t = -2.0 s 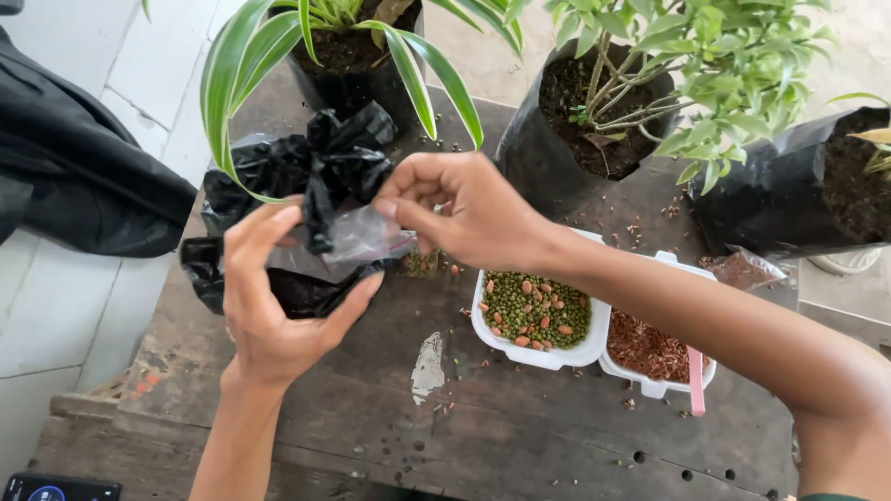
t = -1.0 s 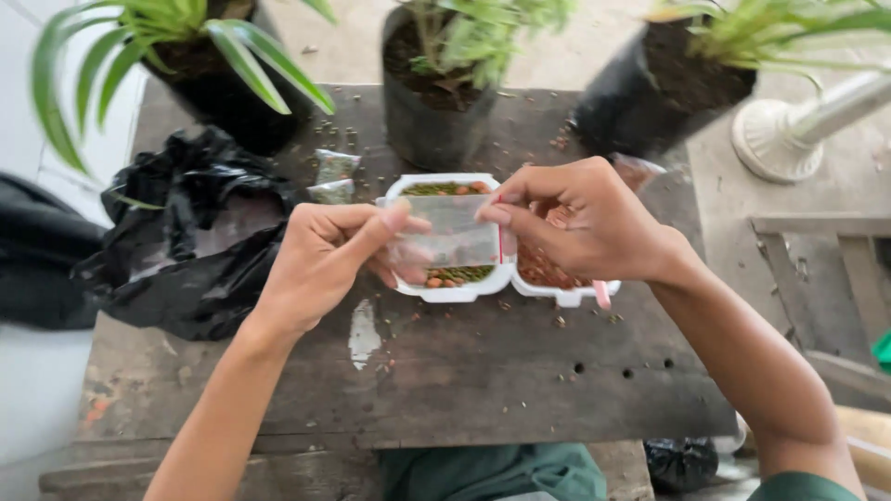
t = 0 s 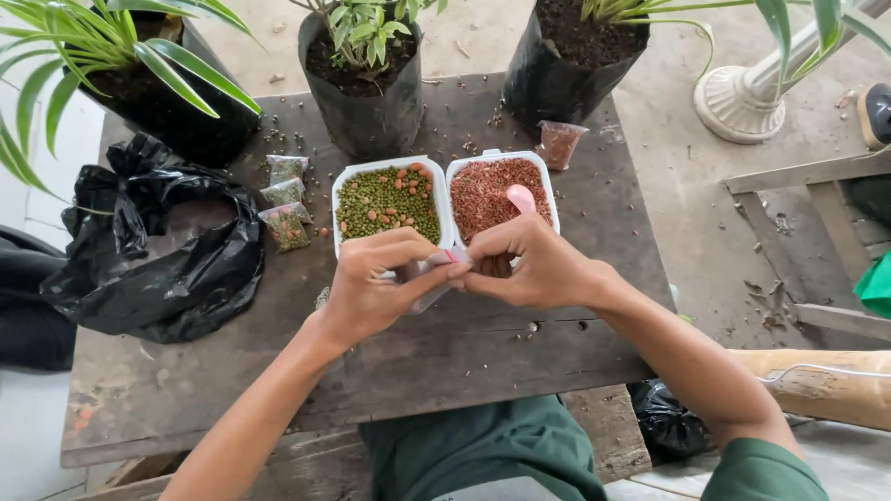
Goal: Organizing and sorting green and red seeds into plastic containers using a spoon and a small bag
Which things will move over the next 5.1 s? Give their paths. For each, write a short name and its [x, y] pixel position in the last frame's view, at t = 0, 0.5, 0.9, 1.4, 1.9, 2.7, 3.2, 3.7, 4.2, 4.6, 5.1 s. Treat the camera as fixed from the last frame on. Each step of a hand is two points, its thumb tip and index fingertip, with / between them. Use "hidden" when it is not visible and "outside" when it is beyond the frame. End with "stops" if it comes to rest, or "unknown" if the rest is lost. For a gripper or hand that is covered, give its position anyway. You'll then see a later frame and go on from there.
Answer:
small clear zip bag with red seal: [434, 274] [437, 278] [442, 281] [450, 275] [444, 270] [453, 269] [474, 240] [466, 193] [483, 202] [487, 185] [478, 194]
pink plastic spoon: [523, 203] [523, 203] [523, 203] [523, 203] [523, 203] [530, 210] [526, 160] [531, 145] [544, 138] [520, 154] [508, 171]
left hand: [461, 265]/[449, 269] [448, 269]/[436, 281] [457, 281]/[459, 268] [478, 284]/[465, 241] [468, 276]/[457, 235] [477, 275]/[471, 247] [511, 246]/[481, 213] [495, 223]/[474, 180] [502, 231]/[453, 199] [509, 219]/[467, 186] [518, 196]/[497, 170]
right hand: [451, 271]/[458, 283] [471, 261]/[471, 282] [467, 279]/[457, 280] [469, 272]/[470, 275] [544, 222]/[531, 209] [540, 245]/[524, 236] [534, 123]/[534, 133] [544, 96]/[538, 106] [559, 93]/[559, 114] [537, 105]/[538, 122] [529, 163]/[519, 159]

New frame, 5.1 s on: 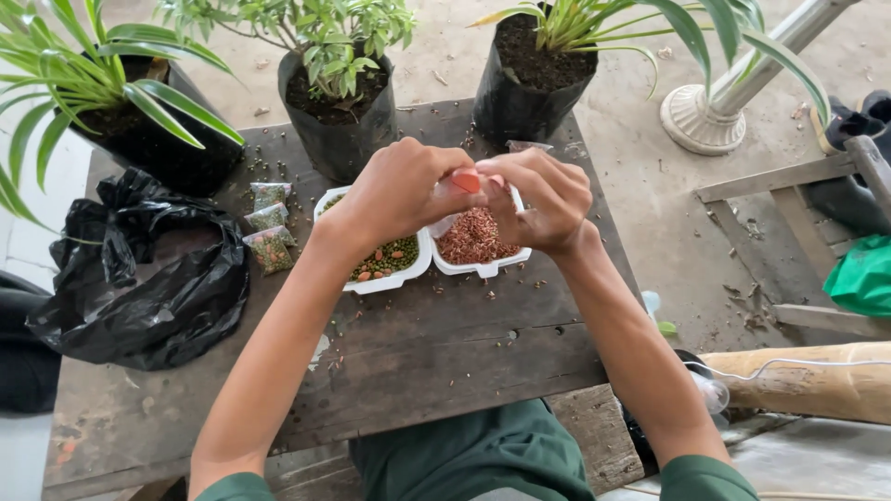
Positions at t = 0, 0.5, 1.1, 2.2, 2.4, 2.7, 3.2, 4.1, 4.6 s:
small clear zip bag with red seal: [448, 205] [454, 175] [467, 153] [447, 190] [451, 184] [457, 177] [454, 186] [464, 157] [451, 169]
pink plastic spoon: [472, 181] [560, 121] [503, 167] [504, 156] [498, 156] [491, 153] [482, 168] [504, 143] [540, 135]
left hand: [484, 205]/[465, 182] [477, 195]/[478, 155] [477, 148]/[484, 162] [479, 220]/[444, 201] [486, 207]/[456, 196] [486, 192]/[473, 178] [484, 187]/[488, 181] [492, 158]/[496, 162] [478, 181]/[454, 173]
right hand: [488, 172]/[479, 169] [619, 85]/[595, 93] [511, 134]/[511, 143] [530, 106]/[519, 124] [527, 107]/[516, 127] [508, 127]/[504, 130] [490, 161]/[487, 161] [536, 128]/[527, 122] [578, 93]/[558, 103]

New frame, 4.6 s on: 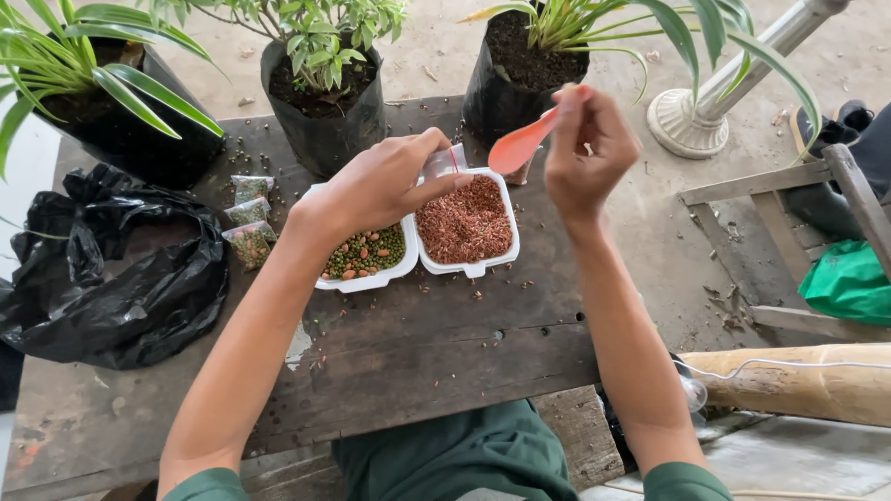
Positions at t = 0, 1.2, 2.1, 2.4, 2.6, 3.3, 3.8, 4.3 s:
small clear zip bag with red seal: [441, 167] [445, 192] [447, 182] [446, 179] [448, 179] [436, 180] stops
pink plastic spoon: [533, 135] [508, 153] [483, 167] [480, 169] [486, 164] [496, 182] [512, 197] [496, 173]
left hand: [469, 180]/[444, 171] [471, 216]/[446, 191] [477, 198]/[456, 185] [478, 196]/[455, 185] [471, 197]/[450, 184] [458, 196]/[436, 178] [453, 197]/[437, 178] [455, 205]/[439, 178]
right hand: [571, 94]/[551, 104] [528, 100]/[517, 123] [501, 139]/[491, 137] [496, 151]/[490, 144] [506, 142]/[499, 137] [486, 134]/[496, 142] [502, 149]/[508, 161] [500, 128]/[498, 138]

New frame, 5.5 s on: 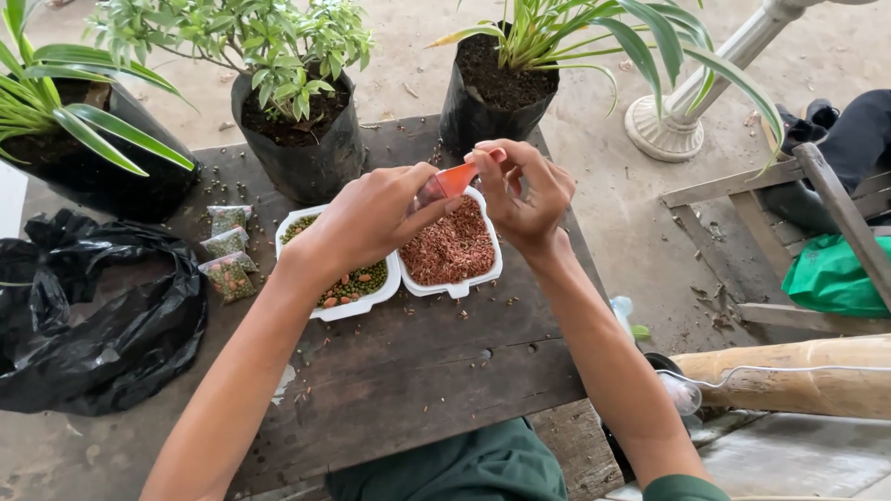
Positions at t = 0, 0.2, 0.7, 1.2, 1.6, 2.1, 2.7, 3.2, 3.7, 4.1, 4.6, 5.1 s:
small clear zip bag with red seal: [429, 192] [426, 194] [417, 195] [415, 201] [415, 202] [421, 205] [433, 208] [428, 207] [421, 192] [414, 166] [429, 203] [425, 206]
pink plastic spoon: [462, 174] [470, 169] [499, 157] [469, 186] [477, 181] [503, 160] [484, 168] [467, 177] [497, 155] [513, 145] [472, 176] [471, 175]
left hand: [456, 207]/[436, 191] [448, 210]/[433, 192] [436, 209]/[419, 188] [432, 215]/[417, 193] [430, 217]/[418, 194] [434, 220]/[421, 197] [449, 221]/[437, 197] [451, 222]/[437, 199] [451, 201]/[441, 201] [381, 111]/[458, 121] [452, 212]/[429, 205] [446, 218]/[427, 200]
right hand: [480, 151]/[483, 146] [490, 142]/[492, 141] [521, 115]/[522, 127] [471, 146]/[475, 156] [486, 132]/[485, 145] [529, 106]/[518, 125] [503, 114]/[496, 131] [487, 130]/[482, 140] [556, 118]/[529, 126] [556, 98]/[536, 112] [479, 135]/[482, 144] [481, 135]/[485, 143]

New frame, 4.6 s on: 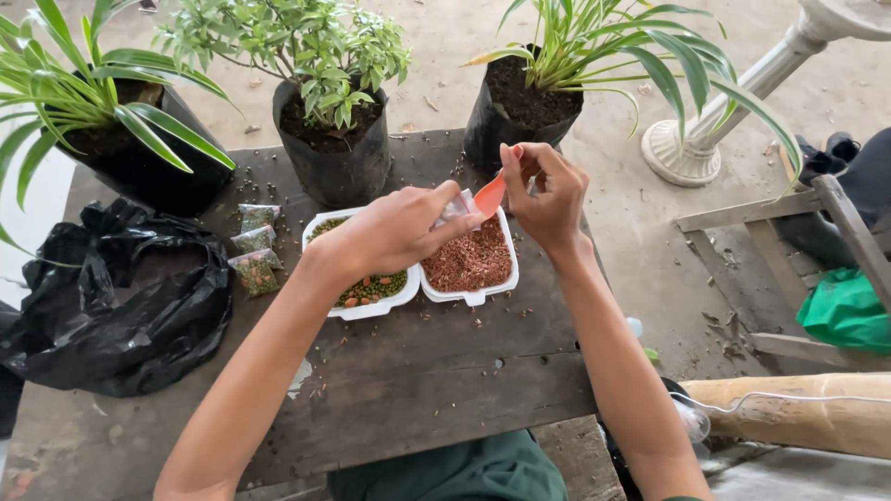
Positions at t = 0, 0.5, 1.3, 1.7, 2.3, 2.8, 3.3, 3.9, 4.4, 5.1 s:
small clear zip bag with red seal: [454, 212] [450, 214] [447, 220] [452, 224] [458, 207] [439, 173] [444, 166] [451, 178] [453, 182] [447, 212]
pink plastic spoon: [496, 188] [495, 188] [503, 182] [503, 182] [481, 196] [544, 160] [496, 196] [463, 199] [463, 207] [495, 189]
left hand: [477, 221]/[453, 213] [470, 226]/[451, 209] [465, 238]/[446, 212] [469, 243]/[450, 216] [479, 224]/[458, 208] [417, 126]/[473, 134] [465, 172]/[469, 154] [479, 184]/[476, 160] [479, 193]/[476, 165] [476, 237]/[460, 200]
right hand: [505, 149]/[507, 159] [506, 149]/[510, 157] [525, 135]/[521, 146] [526, 132]/[521, 147] [500, 169]/[501, 172] [596, 121]/[577, 132] [503, 152]/[510, 158] [482, 165]/[477, 151] [490, 167]/[481, 157] [508, 150]/[512, 158]

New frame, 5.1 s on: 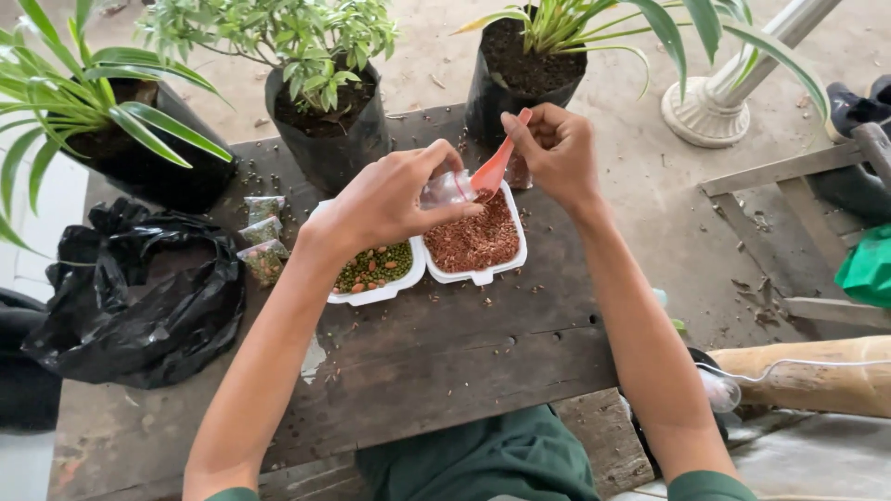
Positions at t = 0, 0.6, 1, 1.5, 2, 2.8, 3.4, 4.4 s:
small clear zip bag with red seal: [445, 191] [454, 190] [460, 181] [447, 153] [427, 160] [430, 146] [461, 176] [468, 189]
pink plastic spoon: [497, 163] [504, 156] [486, 158] [503, 134] [524, 146] [490, 183] [527, 149] [509, 159]
left hand: [476, 214]/[459, 177] [489, 206]/[465, 179] [496, 197]/[485, 158] [467, 158]/[470, 160] [400, 109]/[471, 135] [409, 113]/[457, 118] [489, 189]/[470, 165] [496, 209]/[483, 173]
right hand: [507, 120]/[513, 129] [525, 101]/[526, 128] [506, 120]/[509, 125] [560, 108]/[544, 115] [556, 93]/[545, 111] [494, 132]/[498, 152] [552, 87]/[546, 126] [532, 101]/[525, 123]

